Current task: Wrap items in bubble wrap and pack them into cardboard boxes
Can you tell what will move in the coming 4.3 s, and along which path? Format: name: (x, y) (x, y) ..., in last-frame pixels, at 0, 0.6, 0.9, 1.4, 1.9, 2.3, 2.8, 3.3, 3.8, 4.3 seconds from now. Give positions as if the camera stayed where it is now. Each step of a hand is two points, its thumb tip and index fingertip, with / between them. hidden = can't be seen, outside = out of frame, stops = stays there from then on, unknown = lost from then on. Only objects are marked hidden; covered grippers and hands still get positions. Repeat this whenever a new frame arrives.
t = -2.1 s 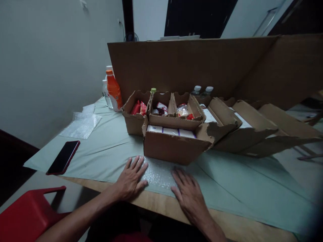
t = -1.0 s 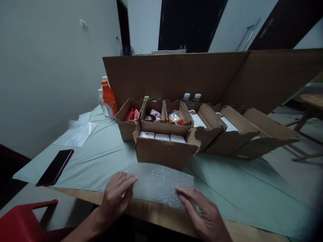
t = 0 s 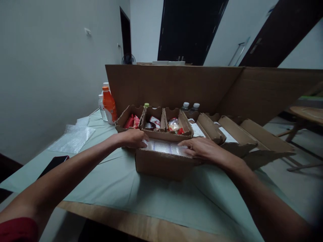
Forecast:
cardboard box of white and purple cartons: (163, 160) (164, 156) (159, 159) (171, 143) (179, 145) (113, 153) (80, 154) (107, 126) (113, 124) (113, 124)
left hand: (143, 144)/(148, 144) (146, 156)/(137, 138) (139, 162)/(133, 144) (141, 144)/(135, 127) (146, 148)/(138, 126) (93, 164)/(84, 152) (74, 169)/(45, 167) (112, 141)/(103, 134) (115, 154)/(118, 151) (119, 169)/(123, 164)
right hand: (186, 148)/(181, 146) (179, 160)/(177, 157) (175, 166)/(175, 154) (189, 148)/(187, 141) (192, 151)/(195, 147) (130, 154)/(135, 142) (102, 143)/(108, 132) (112, 160)/(108, 155) (116, 156)/(112, 157) (112, 182)/(110, 171)

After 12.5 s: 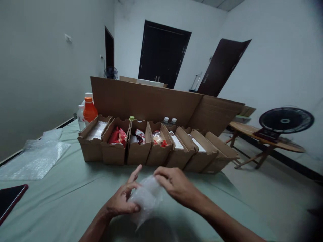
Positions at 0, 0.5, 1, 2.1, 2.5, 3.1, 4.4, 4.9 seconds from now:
bunch of bubble wrap pieces: (145, 198) (143, 190) (139, 184) (120, 183) (108, 196) (104, 183) (56, 154) (59, 153)
small bubble wrap piece: hidden hidden hidden (137, 128) (116, 170) hidden hidden hidden
bubble wrap strip: hidden hidden hidden hidden hidden hidden (108, 119) (77, 148)
left hand: (141, 207)/(141, 197) (137, 195)/(138, 173) (134, 190)/(136, 176) (115, 188)/(116, 178) unknown

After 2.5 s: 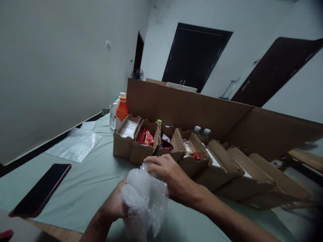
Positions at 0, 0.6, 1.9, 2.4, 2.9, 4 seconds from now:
flat bubble wrap sheet: (128, 128) (128, 128) (128, 128) (128, 128) (131, 129) (98, 139)
bunch of bubble wrap pieces: (144, 202) (129, 182) (89, 144) (91, 143) (90, 142) (80, 140)
bubble wrap strip: hidden hidden (141, 121) (107, 142) (107, 142) hidden
right hand: (155, 171)/(150, 168) (142, 145)/(144, 142) (138, 116)/(138, 118) (104, 144)/(108, 145) (119, 126)/(122, 124) (96, 145)/(99, 141)

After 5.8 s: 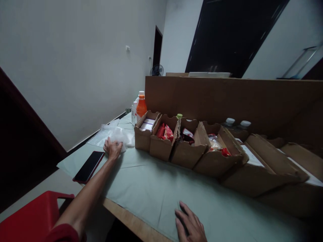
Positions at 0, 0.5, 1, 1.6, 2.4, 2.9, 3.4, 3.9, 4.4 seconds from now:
cardboard box of red snack packets: hidden hidden hidden outside outside outside outside outside (258, 212)
left hand: (121, 143)/(119, 144) (121, 147)/(116, 145) (125, 144)/(120, 142) (129, 165)/(127, 157) (165, 193)/(163, 187) (164, 192)/(163, 187) (165, 194)/(166, 189) outside/(251, 207) (212, 216)/(214, 197)
right hand: (178, 219)/(174, 211) (177, 221)/(173, 213) (177, 221)/(173, 214) (178, 226)/(172, 218) outside outside outside outside outside

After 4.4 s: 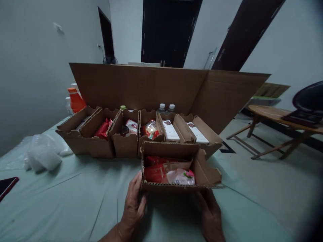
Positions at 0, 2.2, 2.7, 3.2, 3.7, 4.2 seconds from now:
cardboard box of red snack packets: (177, 169) (181, 154) stops
curled bubble wrap piece: hidden (31, 159) (76, 180) (104, 227) (85, 237) (96, 225)
left hand: (143, 191)/(142, 174) (45, 162)/(42, 155) (73, 185)/(72, 186) outside/(92, 209) outside/(92, 207) (66, 223)/(69, 196)

